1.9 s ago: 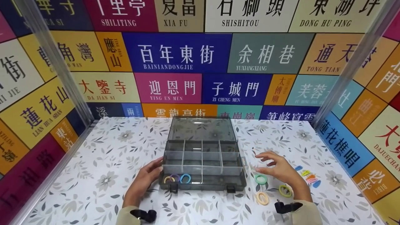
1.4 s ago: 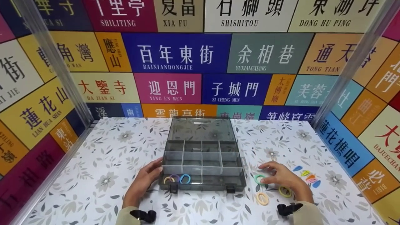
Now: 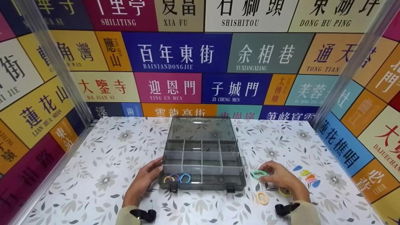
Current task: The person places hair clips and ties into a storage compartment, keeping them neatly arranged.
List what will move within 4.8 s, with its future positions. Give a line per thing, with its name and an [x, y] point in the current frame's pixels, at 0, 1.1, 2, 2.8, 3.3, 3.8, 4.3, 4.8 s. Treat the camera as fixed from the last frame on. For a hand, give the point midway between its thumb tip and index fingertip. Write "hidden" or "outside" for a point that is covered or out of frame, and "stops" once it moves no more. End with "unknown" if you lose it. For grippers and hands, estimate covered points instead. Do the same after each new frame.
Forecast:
mint green hair tie: [259, 174] [254, 162] [223, 158] [197, 165] [185, 169] [184, 170] [184, 170] [189, 179]
right hand: [263, 172] [257, 160] [227, 157] [201, 164] [189, 168] stops

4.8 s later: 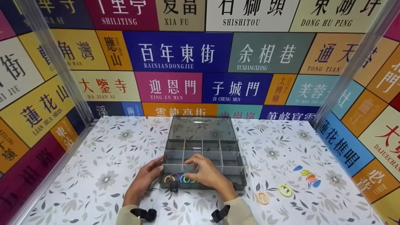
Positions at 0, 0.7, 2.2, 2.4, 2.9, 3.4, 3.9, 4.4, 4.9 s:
peach hair tie: [263, 198] [263, 198] [263, 198] [263, 198] [263, 197] [261, 195] [263, 185] [248, 177] [235, 170]
right hand: [188, 167] [203, 160] [263, 186] [264, 190] [266, 194] [265, 193] [265, 182] [251, 174] [237, 168]

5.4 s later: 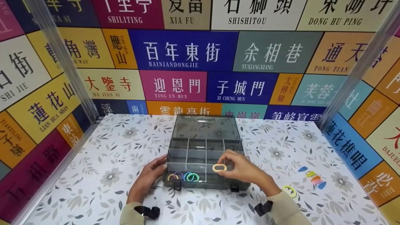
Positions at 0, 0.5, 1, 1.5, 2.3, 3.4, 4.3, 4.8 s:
peach hair tie: [219, 167] [203, 166] [197, 167] [198, 170] [197, 176] stops
right hand: [222, 166] [207, 165] [201, 166] [200, 169] [200, 170] [241, 160] [291, 168] [293, 182]

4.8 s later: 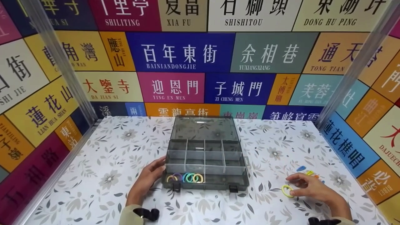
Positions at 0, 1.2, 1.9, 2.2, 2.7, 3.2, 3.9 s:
yellow hair tie: [288, 191] [287, 188] [286, 182] [284, 176] [277, 168] [259, 161] [227, 161]
right hand: [292, 182] [290, 186] [289, 180] [286, 175] [279, 166] [262, 159] [230, 160]

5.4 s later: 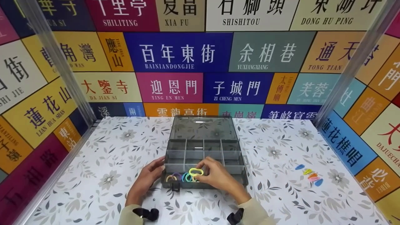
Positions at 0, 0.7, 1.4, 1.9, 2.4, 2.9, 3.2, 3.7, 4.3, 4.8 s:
right hand: [200, 171] [199, 172] [208, 166] [239, 154] [270, 147] [294, 149] [306, 152] [317, 163] [321, 176] [321, 179]

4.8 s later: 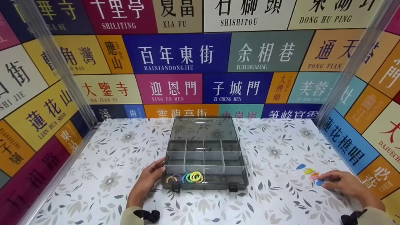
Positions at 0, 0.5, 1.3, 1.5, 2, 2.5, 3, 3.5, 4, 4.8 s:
blue hair clip: [319, 182] [321, 182] [312, 179] [309, 174] [293, 165] [273, 163] [250, 161] [228, 164] [212, 171] [208, 178]
right hand: [323, 179] [322, 180] [317, 177] [313, 172] [297, 164] [278, 161] [255, 159] [233, 162] [217, 170] [214, 175]

